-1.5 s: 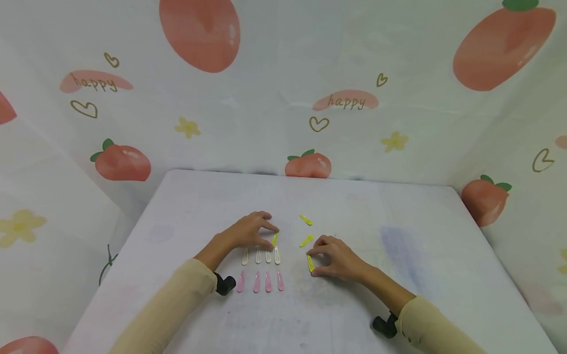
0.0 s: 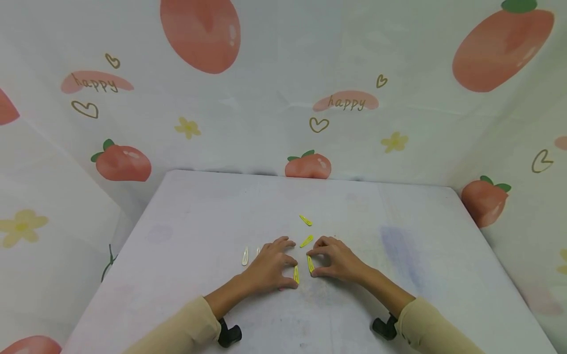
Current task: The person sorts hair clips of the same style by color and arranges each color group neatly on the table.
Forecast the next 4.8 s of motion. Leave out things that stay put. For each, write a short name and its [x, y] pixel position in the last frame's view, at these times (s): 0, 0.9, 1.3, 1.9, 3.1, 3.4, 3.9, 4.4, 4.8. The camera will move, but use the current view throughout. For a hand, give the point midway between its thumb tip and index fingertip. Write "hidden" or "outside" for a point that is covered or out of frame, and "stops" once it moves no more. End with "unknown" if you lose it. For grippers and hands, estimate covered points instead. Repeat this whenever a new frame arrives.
yellow hair clip: [311, 265] [306, 275] stops
yellow hair clip: [307, 241] [307, 241] [307, 241] [305, 244] [309, 245] [316, 264] [317, 275] stops
right hand: [306, 267] [302, 279] [307, 252] [308, 249] [303, 250] [310, 269] [311, 280] [311, 258] [312, 228]

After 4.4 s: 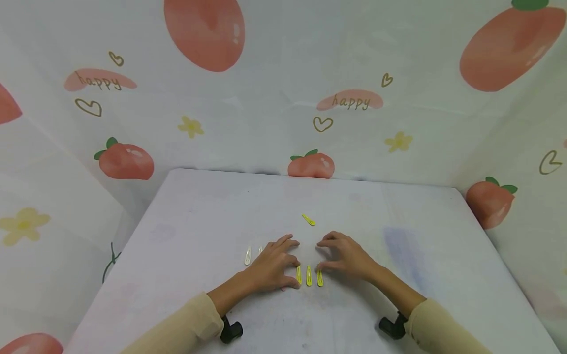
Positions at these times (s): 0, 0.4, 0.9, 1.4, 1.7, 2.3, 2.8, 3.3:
yellow hair clip: [309, 220] [309, 220] [309, 220] [310, 221] [310, 221] [328, 251] [330, 276] [329, 277]
right hand: [314, 259] [315, 228] [310, 226] [304, 222] [305, 223] [322, 256] [323, 281] [322, 283]

